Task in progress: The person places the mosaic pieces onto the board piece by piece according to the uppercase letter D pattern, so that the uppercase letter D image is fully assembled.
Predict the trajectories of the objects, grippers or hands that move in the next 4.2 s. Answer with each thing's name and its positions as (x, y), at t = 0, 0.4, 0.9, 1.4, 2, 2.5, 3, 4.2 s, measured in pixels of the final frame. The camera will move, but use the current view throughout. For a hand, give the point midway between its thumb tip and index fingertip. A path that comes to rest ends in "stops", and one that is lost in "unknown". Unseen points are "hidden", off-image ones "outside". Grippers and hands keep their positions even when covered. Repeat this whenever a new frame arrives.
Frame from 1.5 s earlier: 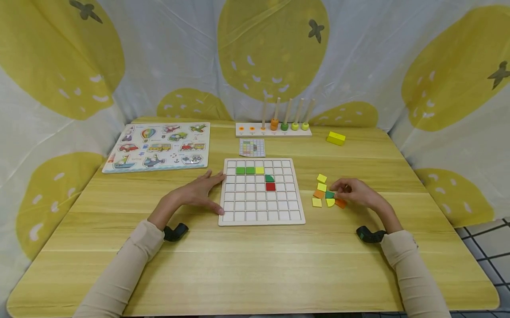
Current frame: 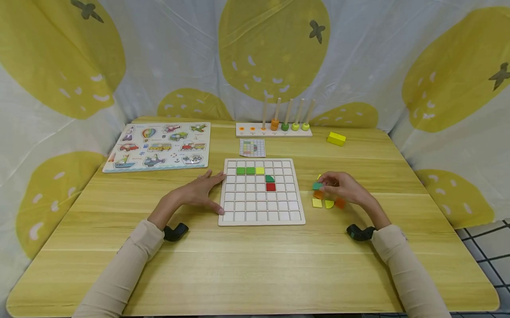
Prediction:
green quarter-circle mosaic piece: (317, 186) (301, 186) (280, 191) (272, 194) stops
right hand: (315, 187) (298, 187) (278, 191) (269, 195) (267, 196) (268, 196) (273, 192) (325, 200)

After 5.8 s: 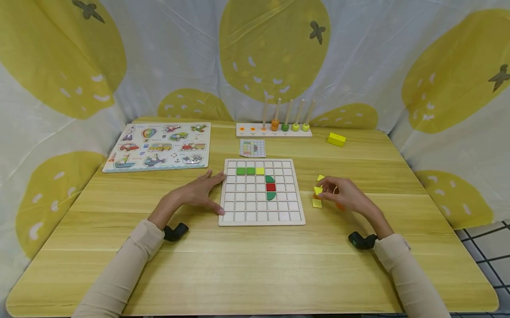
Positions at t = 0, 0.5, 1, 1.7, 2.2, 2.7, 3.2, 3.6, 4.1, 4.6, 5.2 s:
yellow quarter-circle mosaic piece: (318, 191) (298, 188) (277, 195) (263, 203) stops
right hand: (313, 194) (293, 191) (272, 198) (258, 206) (256, 207) (256, 207) (258, 204) (281, 188) (313, 189) (335, 196) (338, 207)

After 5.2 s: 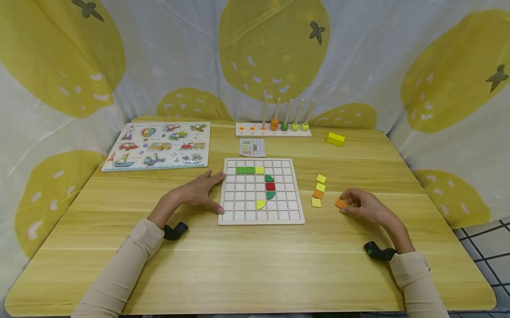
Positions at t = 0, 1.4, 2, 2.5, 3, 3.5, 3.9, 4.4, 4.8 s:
orange square mosaic piece: (340, 204) (338, 195) (319, 190) (297, 187) (278, 188) (265, 192) (257, 198) (251, 202) (251, 204)
right hand: (337, 206) (335, 196) (316, 192) (294, 190) (276, 192) (263, 194) (255, 199) (249, 204) (249, 206)

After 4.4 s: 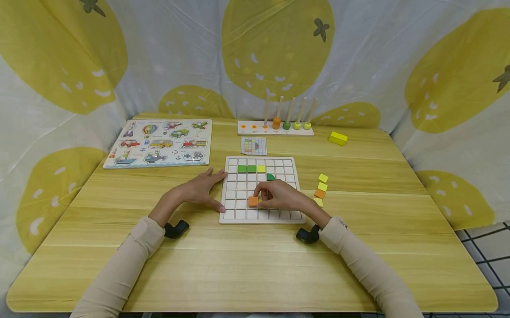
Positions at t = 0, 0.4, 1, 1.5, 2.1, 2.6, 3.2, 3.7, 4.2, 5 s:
orange square mosaic piece: (320, 193) (320, 193) (320, 193) (320, 193) (320, 193) (319, 191) (315, 188) (314, 188) (310, 184) (287, 183)
right hand: (251, 203) (250, 205) (251, 204) (278, 195) (314, 195) (315, 195) (312, 192) (310, 190) (304, 186) (282, 185)

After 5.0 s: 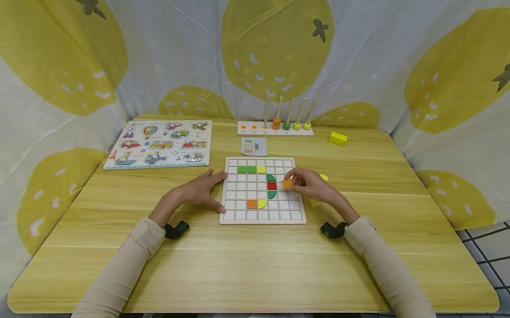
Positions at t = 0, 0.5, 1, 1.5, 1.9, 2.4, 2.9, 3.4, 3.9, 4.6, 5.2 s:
orange square mosaic piece: (287, 184) (271, 185) (256, 193) (244, 201) (242, 202) stops
right hand: (282, 186) (265, 187) (251, 194) (239, 203) (238, 205) (237, 205) (239, 204) (254, 197) (300, 173) (321, 177) (324, 174)

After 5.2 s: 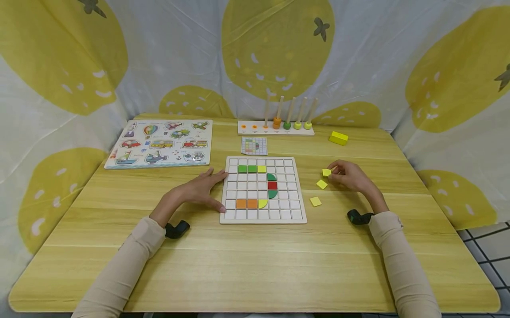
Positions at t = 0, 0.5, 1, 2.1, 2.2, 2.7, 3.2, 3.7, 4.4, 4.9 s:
yellow square mosaic piece: (327, 171) (320, 167) (303, 168) (258, 181) (254, 183) (244, 191) stops
right hand: (324, 173) (318, 168) (301, 170) (255, 183) (252, 185) (242, 193) (240, 194) (239, 195) (254, 184) (298, 171)

